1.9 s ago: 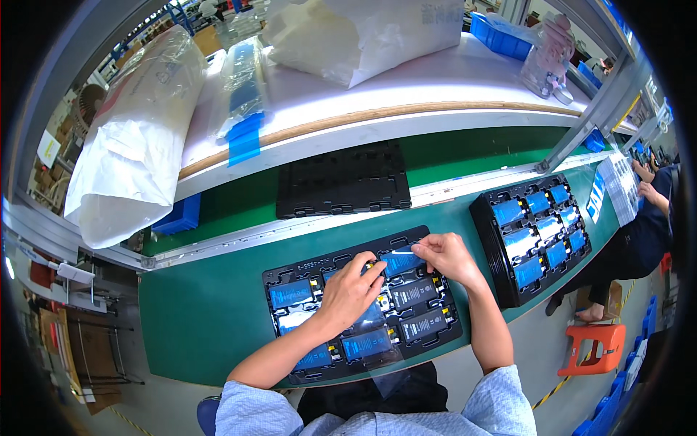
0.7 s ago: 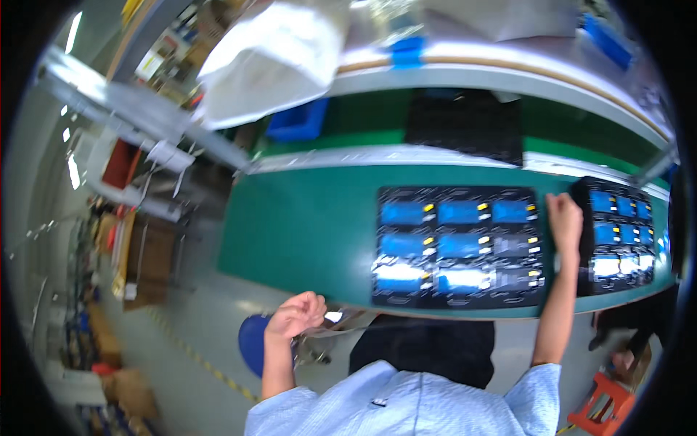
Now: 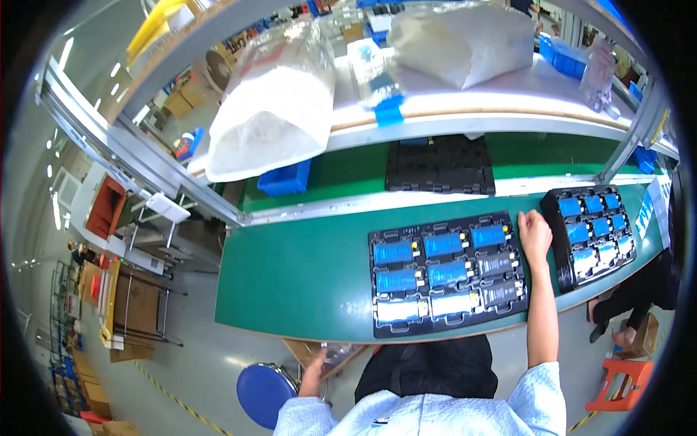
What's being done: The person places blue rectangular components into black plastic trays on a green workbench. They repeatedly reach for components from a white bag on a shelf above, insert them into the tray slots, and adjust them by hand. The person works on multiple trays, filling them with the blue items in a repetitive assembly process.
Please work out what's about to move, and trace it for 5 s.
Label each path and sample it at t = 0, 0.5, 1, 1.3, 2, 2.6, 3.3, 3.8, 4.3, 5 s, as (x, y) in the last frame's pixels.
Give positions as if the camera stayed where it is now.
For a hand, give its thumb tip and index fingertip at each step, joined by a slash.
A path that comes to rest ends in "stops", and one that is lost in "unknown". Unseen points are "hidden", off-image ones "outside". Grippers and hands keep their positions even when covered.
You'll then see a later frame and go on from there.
strip of blue protective films: hidden hidden hidden hidden (388, 88) (475, 137) (484, 307) (482, 345) (449, 357) (450, 345)
clear plastic backing strip: (337, 352) (358, 386) (358, 386) (358, 386) (358, 386) (358, 386) hidden hidden hidden hidden
left hand: (329, 348)/(325, 345) (380, 151)/(384, 139) (367, 114)/(369, 107) (376, 125)/(375, 118) (382, 108)/(367, 85) (390, 106)/(387, 86) (488, 268)/(511, 302) (488, 344)/(500, 354) (459, 348)/(462, 341) (449, 335)/(441, 331)
right hand: (521, 214)/(529, 224) (517, 215)/(522, 224) (516, 216)/(521, 223) (496, 174)/(500, 174) (401, 94)/(405, 91) (508, 132)/(503, 147) (514, 272)/(513, 281) (518, 318)/(514, 316) (471, 358)/(462, 350) (492, 335)/(488, 335)

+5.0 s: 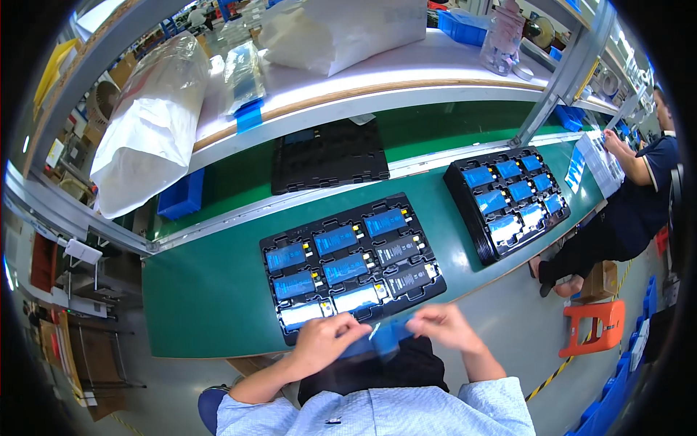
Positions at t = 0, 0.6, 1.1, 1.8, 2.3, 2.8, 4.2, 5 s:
strip of blue protective films: (368, 341) (376, 296) (377, 297) (382, 297) (373, 336) (385, 341) (382, 324) (383, 325)
left hand: (364, 332)/(355, 329) (375, 287)/(376, 269) (374, 288)/(377, 268) (369, 290)/(380, 264) (391, 321)/(399, 300) (376, 332)/(383, 322) (382, 313)/(385, 297) (384, 312)/(389, 291)
right hand: (412, 323)/(408, 323) (413, 244)/(414, 249) (411, 245)/(414, 250) (410, 246)/(413, 246) (395, 328)/(395, 313) (404, 342)/(394, 331) (422, 270)/(425, 274) (419, 270)/(423, 274)

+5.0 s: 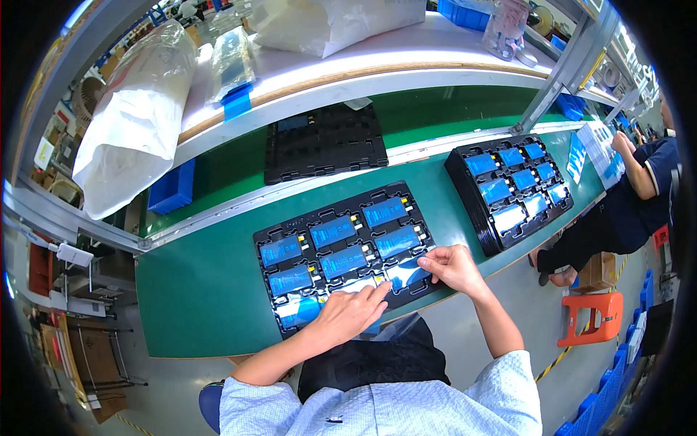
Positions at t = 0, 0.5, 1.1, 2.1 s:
black plastic tray of batteries: (345, 261) (345, 261) (348, 273) (378, 291)
strip of blue protective films: (383, 319) (384, 322) (317, 321) (334, 368)
left hand: (384, 306)/(388, 284) (385, 304)/(393, 285) (273, 308)/(262, 291) (287, 358)/(284, 335)
right hand: (419, 261)/(424, 266) (422, 261)/(432, 250) (439, 297)/(441, 294) (476, 289)/(467, 276)

